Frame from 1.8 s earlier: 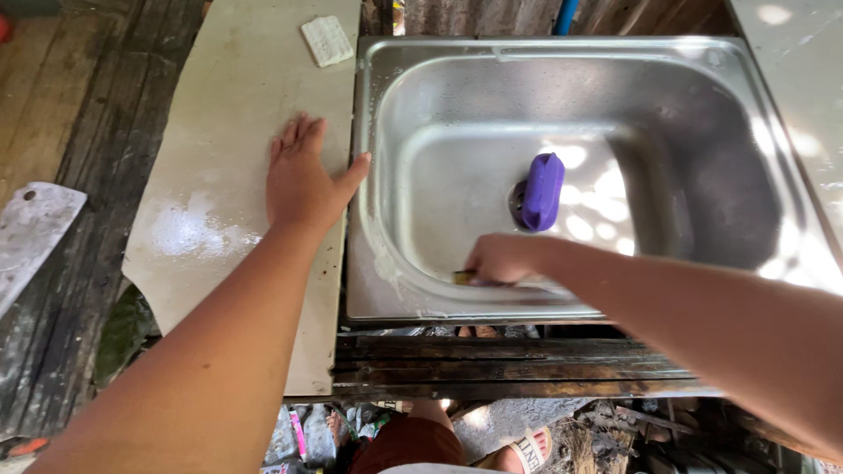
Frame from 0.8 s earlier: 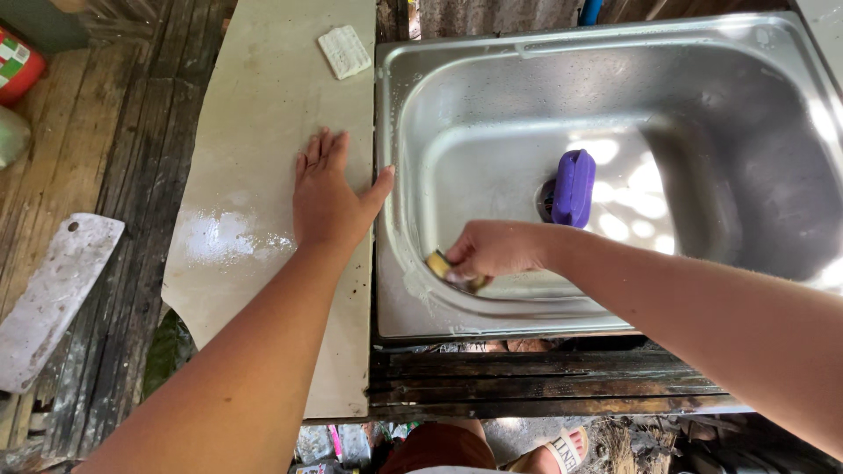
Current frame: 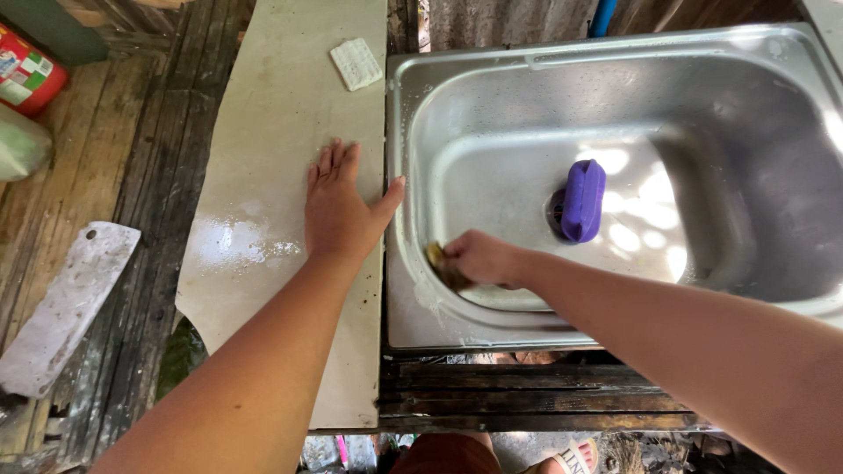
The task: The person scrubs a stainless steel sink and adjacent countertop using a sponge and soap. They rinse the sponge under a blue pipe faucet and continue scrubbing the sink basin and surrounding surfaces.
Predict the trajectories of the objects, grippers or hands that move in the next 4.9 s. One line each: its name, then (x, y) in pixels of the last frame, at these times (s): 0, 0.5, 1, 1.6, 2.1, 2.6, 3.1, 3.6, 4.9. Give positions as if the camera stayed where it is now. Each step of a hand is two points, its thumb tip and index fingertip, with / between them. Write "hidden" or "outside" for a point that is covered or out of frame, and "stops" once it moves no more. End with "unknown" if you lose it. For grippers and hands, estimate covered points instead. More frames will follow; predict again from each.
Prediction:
yellow and green sponge: (444, 266) (429, 251) (404, 187) (425, 153) (439, 142) (433, 178) (460, 256) (465, 209) (516, 179)
right hand: (441, 264)/(443, 277) (438, 260)/(437, 267) (412, 193)/(407, 195) (422, 152)/(420, 161) (454, 129)/(448, 142) (433, 172)/(438, 171) (460, 256)/(451, 247) (473, 239)/(463, 211) (505, 159)/(504, 168)

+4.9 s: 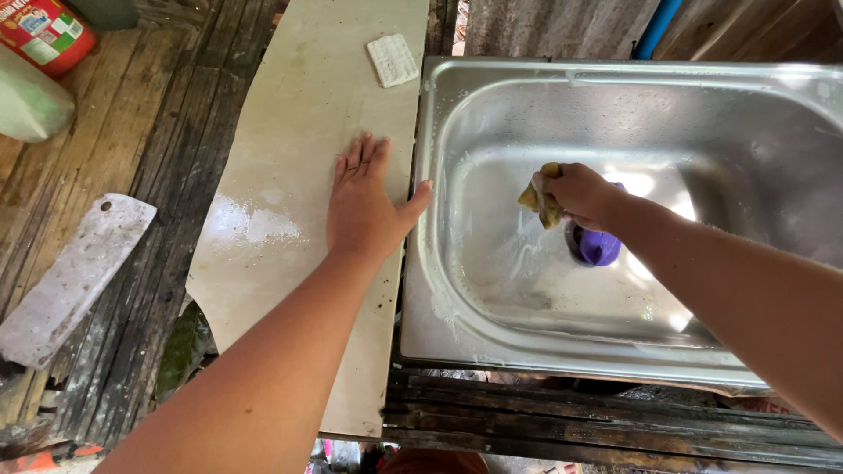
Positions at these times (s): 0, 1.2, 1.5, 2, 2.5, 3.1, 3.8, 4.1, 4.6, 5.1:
yellow and green sponge: (541, 196) (505, 243) (556, 241) (574, 304) (574, 319) (701, 312) (723, 307) (638, 281) (687, 263) (701, 274)
purple oval soap dish: (601, 237) (601, 237) (624, 204) (655, 187) stops
right hand: (532, 175)/(529, 184) (512, 269)/(493, 243) (562, 251)/(551, 222) (590, 310)/(551, 318) (562, 302)/(570, 299) (691, 302)/(696, 301) (692, 286)/(714, 291) (640, 273)/(650, 273) (700, 234)/(704, 244) (697, 267)/(690, 281)

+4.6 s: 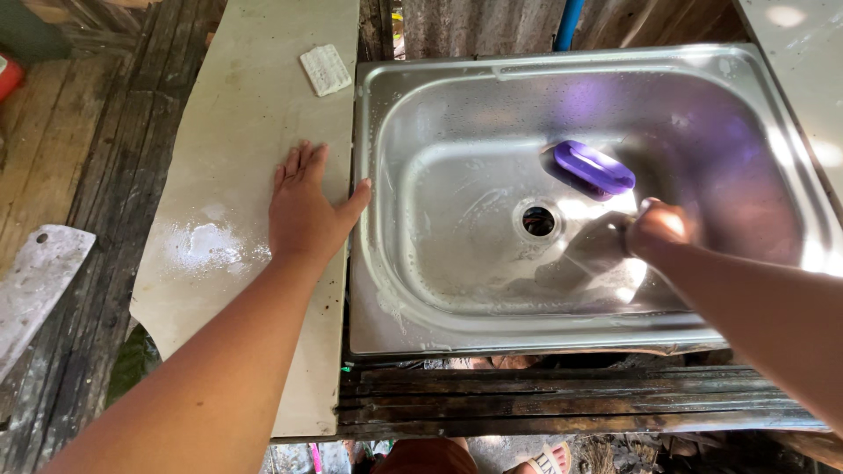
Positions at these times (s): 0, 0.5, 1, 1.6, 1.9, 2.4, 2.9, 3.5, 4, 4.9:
yellow and green sponge: (631, 237) (642, 246) (514, 284) (658, 292) (647, 292) (626, 293) (671, 300) (633, 287) (579, 252) (639, 180)
right hand: (639, 209)/(645, 218) (638, 240)/(633, 254) (522, 291)/(523, 284) (631, 281)/(643, 279) (495, 305)/(496, 300) (627, 304)/(648, 310) (649, 304)/(635, 308) (628, 280)/(648, 283) (597, 266)/(603, 270) (641, 196)/(634, 190)

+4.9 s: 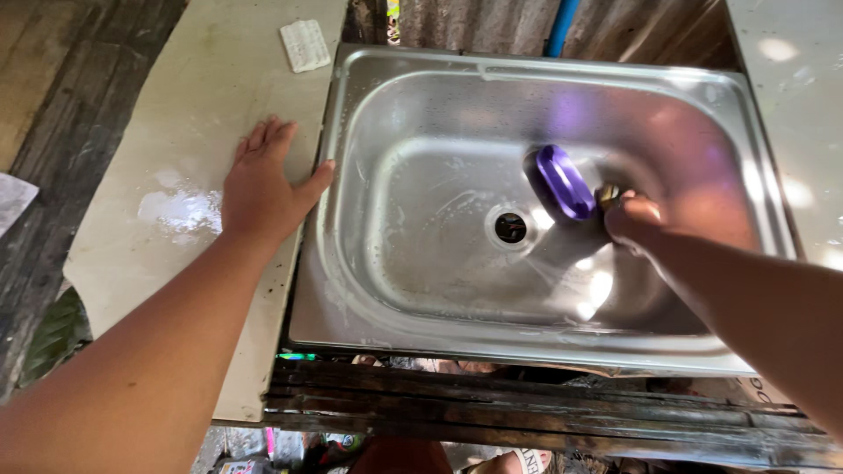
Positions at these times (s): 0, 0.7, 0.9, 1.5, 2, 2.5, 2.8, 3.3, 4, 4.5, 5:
yellow and green sponge: (610, 199) (595, 181) (470, 178) (534, 157) (594, 171) (461, 172) (465, 185) (574, 104) outside outside outside
purple oval soap dish: (565, 182) (402, 230) stops
left hand: (328, 169)/(291, 124) (323, 166)/(285, 122) (326, 164)/(287, 119) (327, 161)/(288, 115) (322, 160)/(284, 113) (323, 158)/(283, 113) (325, 160)/(286, 113) (318, 158)/(279, 114) outside outside outside
right hand: (610, 215)/(604, 208) (563, 185)/(566, 167) (476, 196)/(472, 169) (488, 171)/(494, 145) (570, 194)/(581, 165) (472, 170)/(472, 175) (465, 218)/(471, 180) (604, 63)/(561, 68) outside outside outside

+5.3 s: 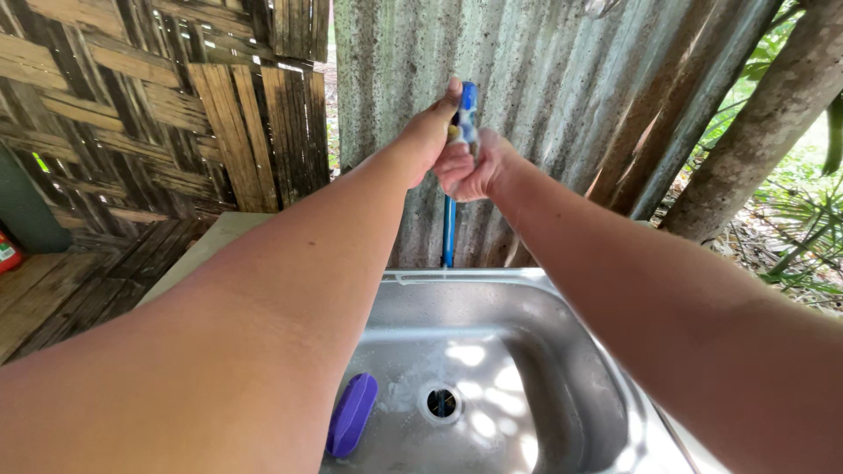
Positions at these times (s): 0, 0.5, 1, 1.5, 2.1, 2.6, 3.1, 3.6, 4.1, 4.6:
yellow and green sponge: (461, 134) (502, 103) (446, 73) (449, 73) (470, 71) (468, 66) (467, 68) (471, 68) (481, 64) (491, 73)
left hand: (455, 80)/(472, 111) (456, 82)/(468, 99) (419, 82)/(452, 107) (439, 91)/(455, 120) (460, 103)/(459, 115) (456, 101)/(459, 111) (455, 103)/(457, 113) (460, 105)/(461, 112) (461, 104)/(462, 113) (452, 104)/(455, 107)
right hand: (448, 131)/(457, 141) (485, 92)/(503, 90) (430, 39)/(433, 76) (443, 35)/(438, 58) (461, 90)/(452, 83) (450, 76)/(447, 76) (466, 77)/(449, 71) (474, 74)/(458, 68) (481, 76)/(464, 67) (490, 56)/(490, 52)

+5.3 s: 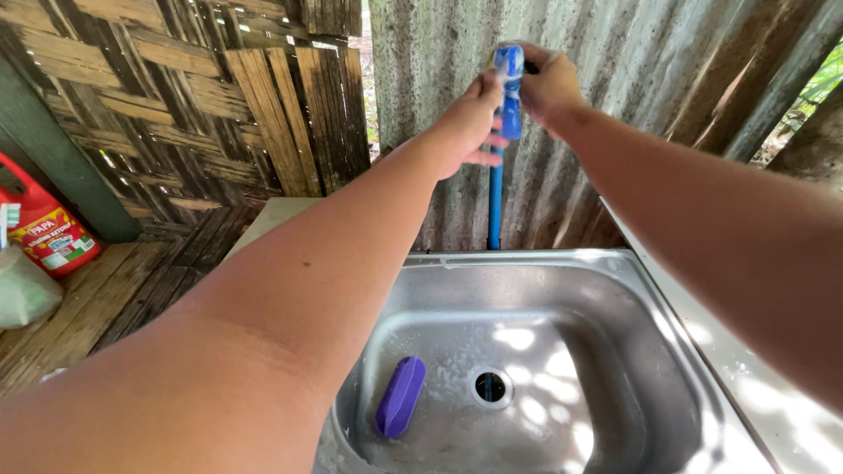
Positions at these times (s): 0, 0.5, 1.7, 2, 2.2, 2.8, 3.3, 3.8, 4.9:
yellow and green sponge: (526, 66) (512, 138) (505, 201) (504, 155) (512, 167) (568, 250) (535, 264) (658, 227) (619, 309)
left hand: (497, 74)/(505, 84) (501, 52)/(528, 90) (516, 116)/(498, 125) (514, 123)/(500, 129) (514, 130)/(503, 134) (374, 316)/(367, 285) (359, 328)/(355, 289) stops
right hand: (504, 73)/(503, 51) (515, 124)/(507, 106) (490, 213)/(505, 212) (494, 152)/(502, 152) (495, 173)/(507, 164) (564, 257)/(586, 237) (564, 280)/(534, 252) (652, 252)/(654, 240) (639, 291)/(621, 293)

